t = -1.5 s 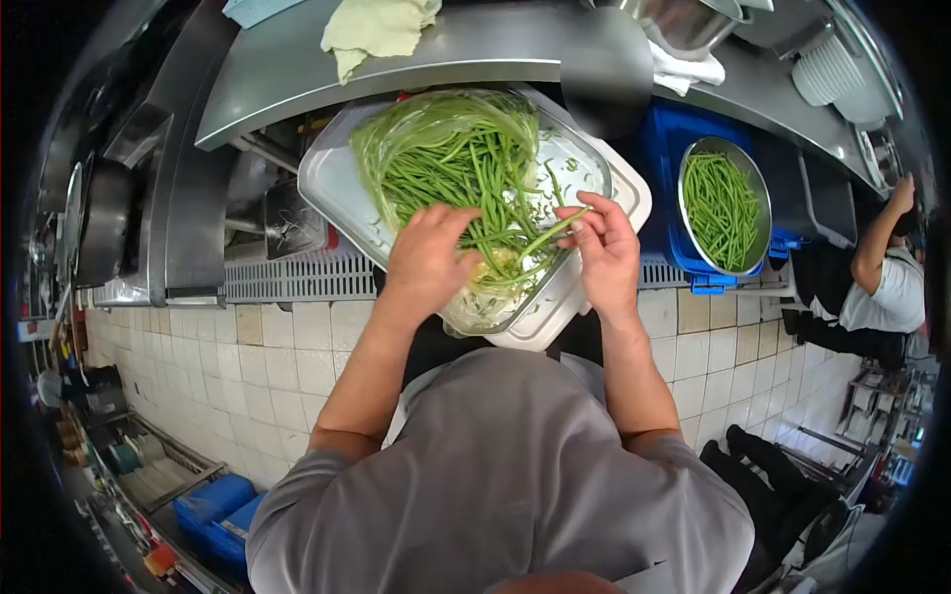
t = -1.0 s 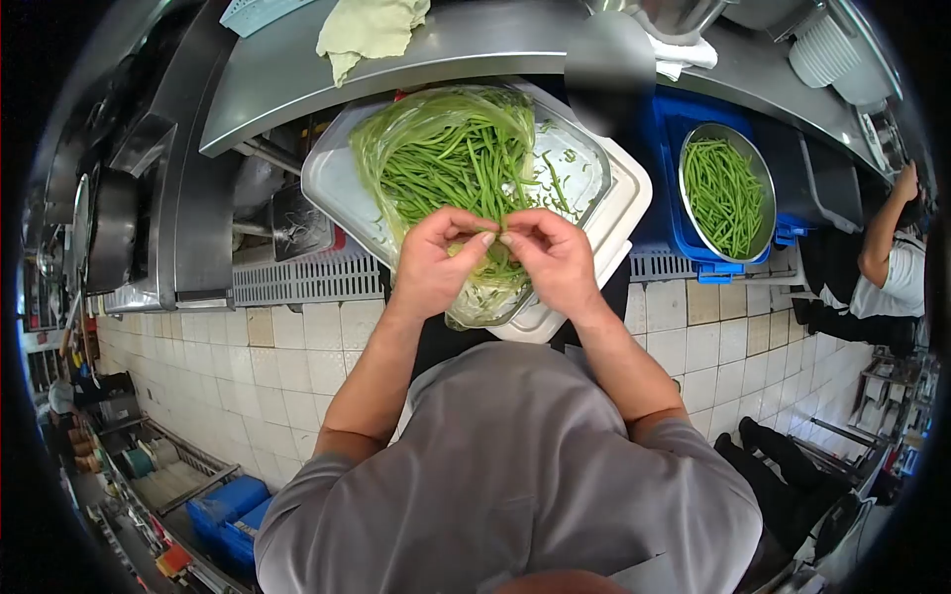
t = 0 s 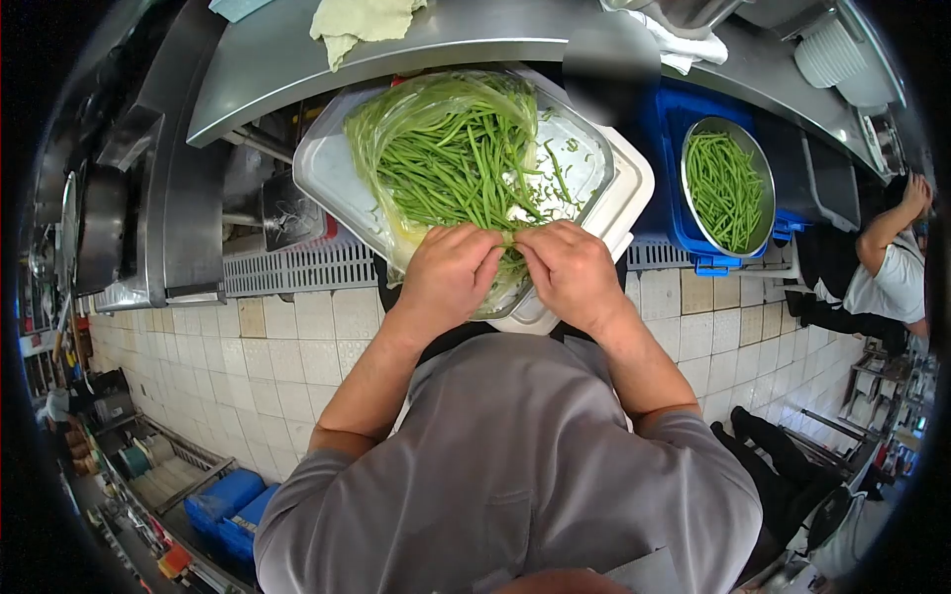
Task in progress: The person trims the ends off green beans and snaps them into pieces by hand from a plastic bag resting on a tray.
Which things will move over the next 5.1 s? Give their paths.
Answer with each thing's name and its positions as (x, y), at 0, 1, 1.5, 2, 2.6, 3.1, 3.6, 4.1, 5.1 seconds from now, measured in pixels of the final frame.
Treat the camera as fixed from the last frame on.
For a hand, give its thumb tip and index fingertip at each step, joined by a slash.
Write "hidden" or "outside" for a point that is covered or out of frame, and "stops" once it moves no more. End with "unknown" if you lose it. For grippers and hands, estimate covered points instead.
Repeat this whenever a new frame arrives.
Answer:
handful of green beans: (507, 244) (449, 208) (448, 199) (455, 199) (452, 192) (414, 203) (463, 223) (461, 228) (479, 247)
left hand: (497, 254)/(496, 243) (418, 178)/(430, 171) (407, 179)/(418, 169) (409, 177)/(419, 167) (405, 171)/(414, 166) (374, 178)/(379, 175) (480, 219)/(459, 226) (459, 208)/(450, 205) (487, 239)/(483, 227)
right hand: (527, 252)/(524, 238) (542, 202)/(546, 175) (496, 242)/(498, 233) (501, 233)/(498, 219) (514, 224)/(510, 202) (522, 228)/(523, 228) (508, 187)/(506, 176) (527, 239)/(529, 225) (513, 211)/(502, 183)

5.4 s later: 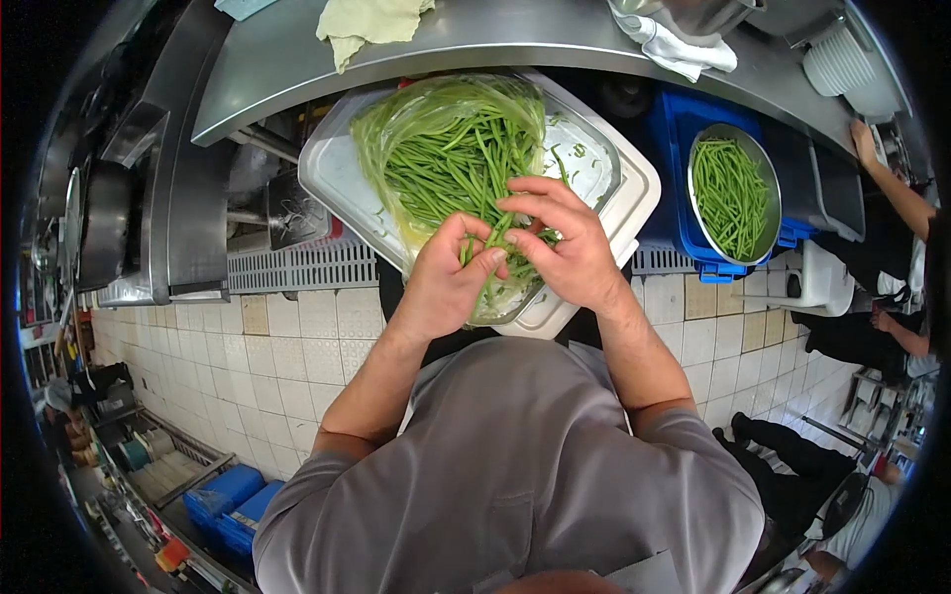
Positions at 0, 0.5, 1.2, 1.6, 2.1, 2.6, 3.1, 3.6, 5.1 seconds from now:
pale yellow cloth: (370, 22) (370, 22) (370, 22) (370, 22) (370, 22) (320, 20) (330, 0) outside (379, 14)
handful of green beans: (489, 249) (499, 242) (483, 234) (474, 232) (439, 233) (345, 237) (357, 29) (391, 36) (450, 232)
left hand: (498, 251)/(491, 239) (494, 242)/(486, 239) (488, 240)/(467, 228) (480, 236)/(462, 229) (462, 235)/(442, 233) (368, 221)/(355, 221) (373, 35)/(359, 40) (398, 24)/(399, 26) (455, 223)/(469, 227)
right hand: (518, 232)/(506, 206) (527, 201)/(517, 211) (508, 234)/(505, 220) (516, 200)/(511, 211) (493, 123)/(491, 94) (378, 19)/(398, 15) outside outside (466, 194)/(460, 190)

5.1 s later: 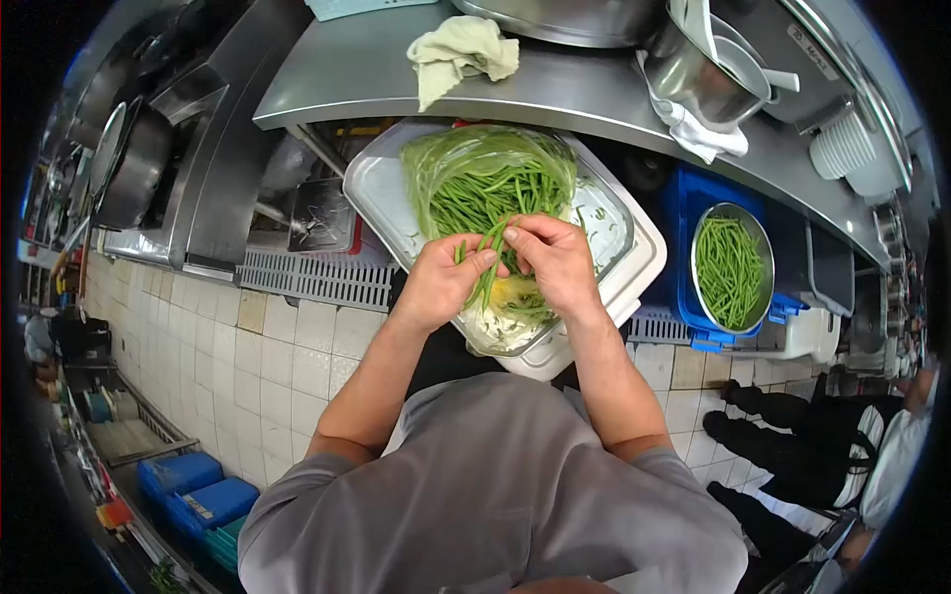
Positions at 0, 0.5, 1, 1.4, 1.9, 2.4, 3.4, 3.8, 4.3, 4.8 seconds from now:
handful of green beans: (487, 261) (487, 277) (499, 282) (487, 277) (521, 285) (534, 317) (494, 246) (503, 250) (494, 243) (497, 244)
left hand: (494, 254)/(503, 261) (489, 269)/(495, 284) (499, 290)/(494, 280) (481, 292)/(473, 291) (503, 301)/(497, 297) (517, 318)/(525, 312) (465, 212)/(479, 212) (473, 213)/(486, 212) (453, 207)/(473, 208) (458, 210)/(474, 215)
right hand: (508, 232)/(502, 227) (505, 254)/(504, 241) (510, 269)/(509, 267) (499, 266)/(494, 267) (514, 290)/(521, 290) (546, 319)/(549, 320) (571, 271)/(569, 257) (543, 286)/(536, 281) (542, 280)/(532, 268) (533, 282)/(529, 270)

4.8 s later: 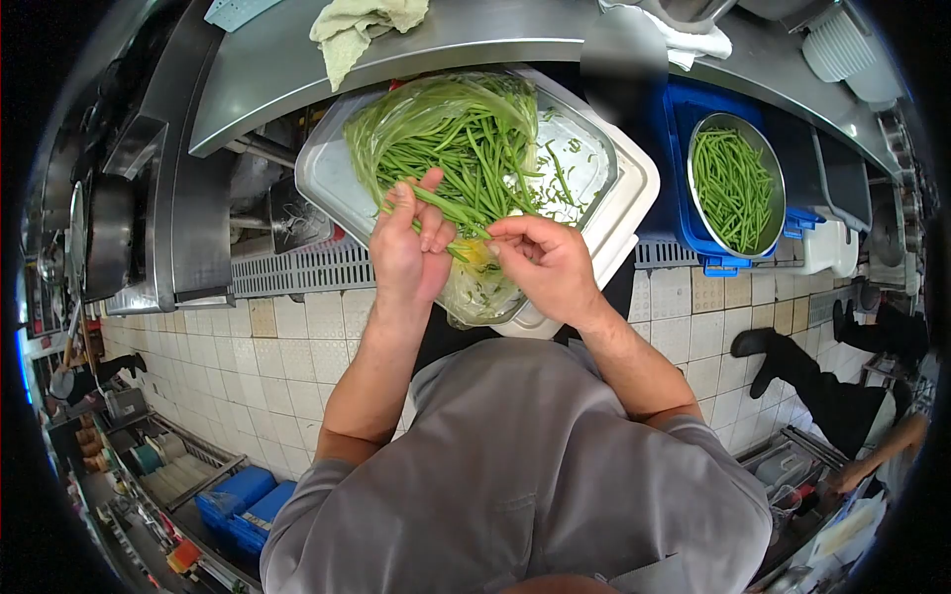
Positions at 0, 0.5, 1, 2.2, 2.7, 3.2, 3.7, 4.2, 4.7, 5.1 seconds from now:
handful of green beans: (447, 211) (449, 206) (455, 214) (459, 237) (574, 230) (743, 189) hidden hidden hidden hidden
handful of green beans: hidden hidden hidden hidden hidden hidden (438, 208) (493, 225) (504, 238) (507, 240)
left hand: (397, 184)/(415, 185) (396, 183)/(412, 184) (407, 188)/(424, 186) (466, 210)/(471, 207) (544, 239)/(544, 207) (490, 197)/(480, 178) (438, 193)/(420, 155) (497, 236)/(499, 209) (505, 242)/(503, 237) (508, 249)/(516, 241)
right hand: (498, 245)/(491, 232) (518, 228)/(519, 218) (507, 221)/(500, 214) (479, 272)/(481, 224) (578, 246)/(567, 237) (742, 193)/(759, 183) (561, 213)/(556, 191) (523, 219)/(517, 205) (513, 235)/(508, 227) (521, 233)/(515, 229)

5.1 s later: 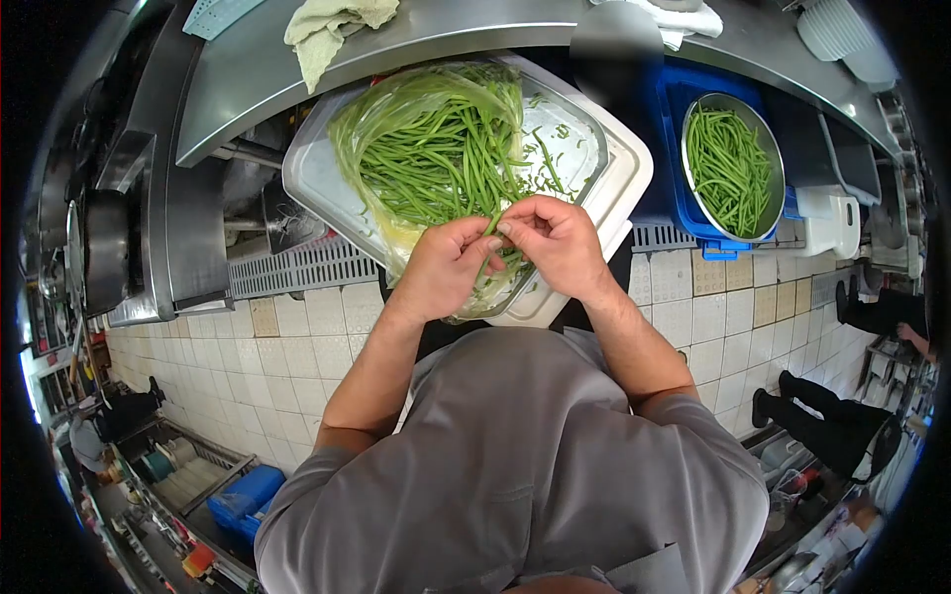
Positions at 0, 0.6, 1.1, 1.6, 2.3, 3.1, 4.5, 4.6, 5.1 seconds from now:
handful of green beans: (493, 233) (496, 231) (493, 227) (497, 233) (502, 232) (449, 212) (444, 186) (446, 185) (463, 187)
left hand: (495, 242)/(504, 233) (495, 236)/(497, 233) (496, 235)/(497, 232) (493, 242)/(500, 239) (496, 236)/(506, 231) (429, 182)/(441, 175) (409, 174)/(416, 159) (411, 174)/(418, 160) (432, 182)/(440, 165)
right hand: (507, 225)/(501, 221) (520, 221)/(516, 216) (515, 223)/(510, 216) (520, 222)/(514, 211) (527, 218)/(523, 229) (499, 232)/(495, 230) (504, 212)/(501, 205) (496, 219)/(487, 216) (500, 206)/(490, 190)

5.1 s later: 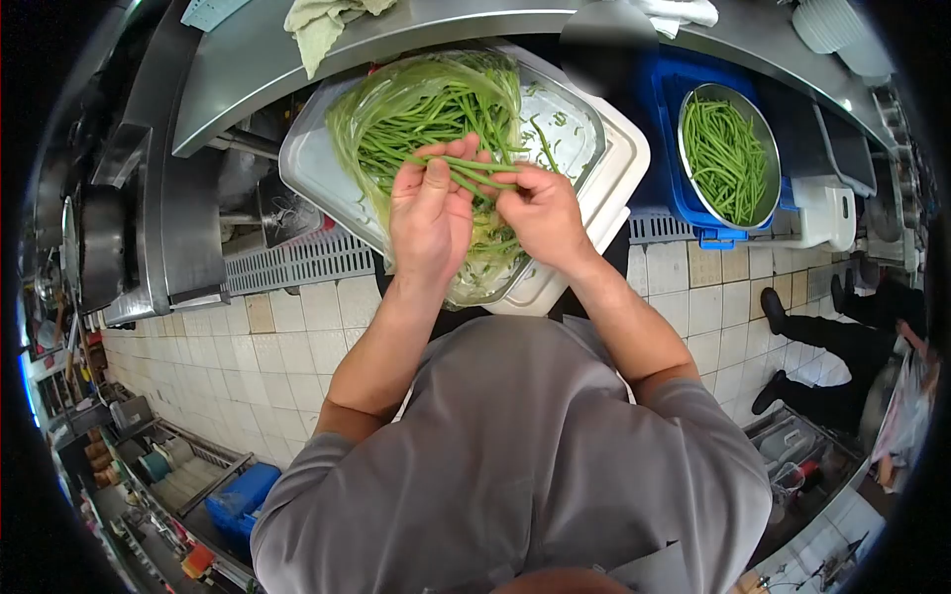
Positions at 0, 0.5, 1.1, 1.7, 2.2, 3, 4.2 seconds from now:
handful of green beans: (462, 169) (456, 209) (512, 216) (516, 205) (466, 184) (425, 226) (490, 217)
left hand: (432, 163)/(440, 146) (478, 202)/(476, 204) (519, 226)/(509, 217) (522, 213)/(513, 205) (436, 154)/(438, 157) (401, 180)/(421, 181) (499, 213)/(495, 201)
right hand: (499, 190)/(489, 173) (565, 212)/(553, 205) (553, 211)/(550, 203) (550, 197)/(543, 203) (494, 210)/(486, 192) (512, 175)/(522, 172) (510, 203)/(515, 201)

